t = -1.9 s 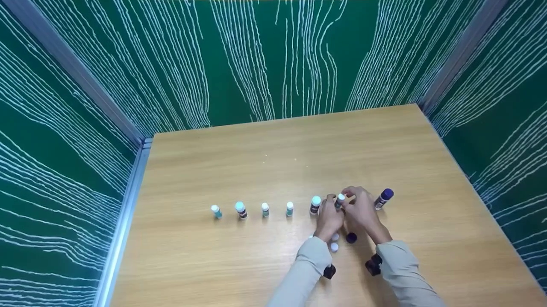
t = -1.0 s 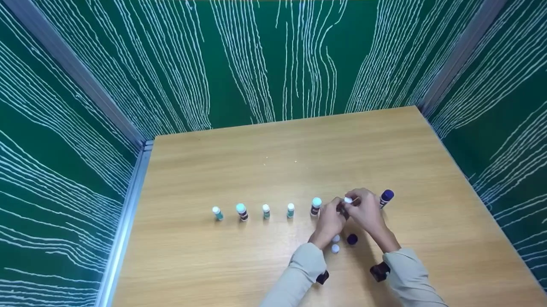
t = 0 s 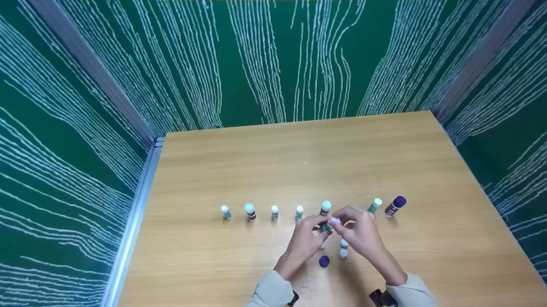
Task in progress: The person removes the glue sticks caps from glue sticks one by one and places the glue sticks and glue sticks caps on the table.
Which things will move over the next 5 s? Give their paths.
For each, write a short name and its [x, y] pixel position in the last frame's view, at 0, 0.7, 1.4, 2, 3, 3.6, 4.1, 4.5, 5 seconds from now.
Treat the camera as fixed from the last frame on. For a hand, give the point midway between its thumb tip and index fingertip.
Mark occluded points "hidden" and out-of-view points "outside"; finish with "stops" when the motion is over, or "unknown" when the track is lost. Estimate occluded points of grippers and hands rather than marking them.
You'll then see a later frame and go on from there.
small green glue stick: [326, 227] [300, 235] [266, 231] [250, 230] [247, 232] stops
small white cap: [335, 222] [314, 230] [324, 227] [330, 227] [328, 235] stops
left hand: [343, 224] [317, 233] [282, 229] [265, 227] [262, 230] [257, 232] [273, 245] [304, 241] [331, 231]
right hand: [342, 218] [322, 229] [331, 226] [337, 226] [336, 233] [343, 231] [362, 229] [377, 224] [389, 216]

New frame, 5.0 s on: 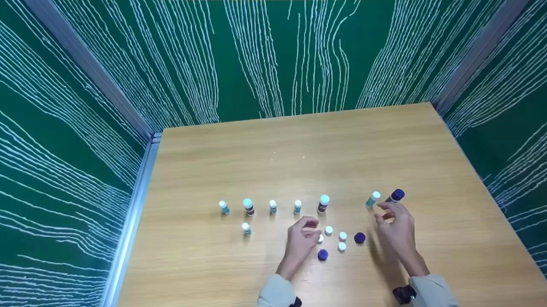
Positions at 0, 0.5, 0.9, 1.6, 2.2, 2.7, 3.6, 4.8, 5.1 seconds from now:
small green glue stick: [371, 201] [371, 201] [371, 201] [370, 202] [367, 202] [366, 203] [364, 211] [337, 219] [326, 220]
small white cap: [376, 195] [376, 195] [376, 195] [375, 196] [373, 197] [373, 197] [375, 206] [351, 214] [349, 215]
left hand: [330, 224] [351, 218] [362, 214] [376, 204] [381, 202] [381, 201] [383, 208] [354, 218] [341, 217]
right hand: [388, 209] [391, 203] [391, 199] [387, 194] [384, 196] [383, 197] [383, 202] [359, 214] [356, 213]

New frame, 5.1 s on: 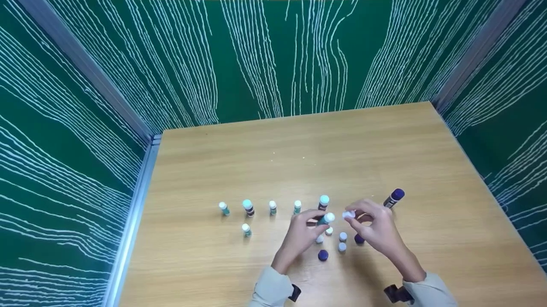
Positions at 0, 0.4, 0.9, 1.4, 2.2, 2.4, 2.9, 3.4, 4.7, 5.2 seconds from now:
small green glue stick: [326, 220] [306, 221] [284, 226] [274, 228] stops
small white cap: [349, 215] [349, 215] [356, 216] [360, 220] [355, 224] stops
left hand: [340, 218] [321, 219] [300, 224] [288, 226] [288, 226] [286, 226] [291, 240] [319, 237] [385, 206] [395, 201]
right hand: [356, 213] [357, 214] [364, 213] [368, 217] [362, 221] [362, 219] [372, 222] [389, 223] [414, 194] [407, 190]

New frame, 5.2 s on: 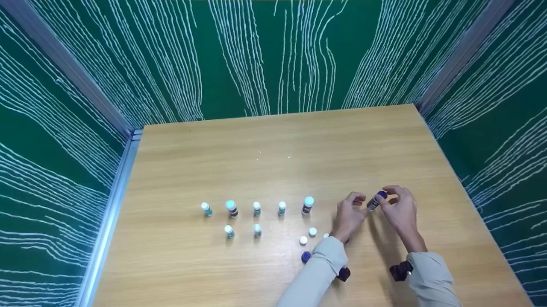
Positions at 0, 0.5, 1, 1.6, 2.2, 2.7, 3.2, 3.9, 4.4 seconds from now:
large purple glue stick: [374, 203] [373, 203] [372, 203] [372, 203] [366, 207] [359, 210] [354, 213] [347, 214] [341, 214]
purple cap: [381, 196] [381, 195] [380, 195] [383, 198] [379, 200] [373, 204] [366, 207] [359, 209] [352, 210]
left hand: [379, 202] [386, 203] [386, 202] [390, 202] [384, 205] [379, 209] [373, 212] [366, 214] [361, 216]
right hand: [391, 191] [387, 192] [386, 192] [391, 193] [385, 197] [379, 201] [373, 204] [364, 206] [358, 207]

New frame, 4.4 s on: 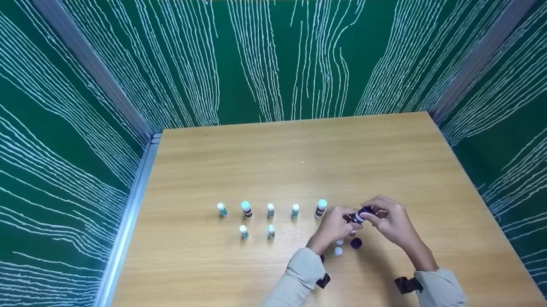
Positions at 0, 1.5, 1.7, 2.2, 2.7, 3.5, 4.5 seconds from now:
large purple glue stick: [354, 217] [340, 222] [340, 223] [337, 225] [333, 225] [328, 225] [312, 219]
purple cap: [365, 212] [352, 215] [351, 216] [347, 217] [343, 218] [339, 219] [359, 208]
left hand: [374, 220] [360, 224] [358, 226] [354, 228] [350, 228] [344, 227] [329, 218]
right hand: [371, 210] [357, 214] [356, 215] [353, 216] [350, 217] [346, 217] [366, 207]

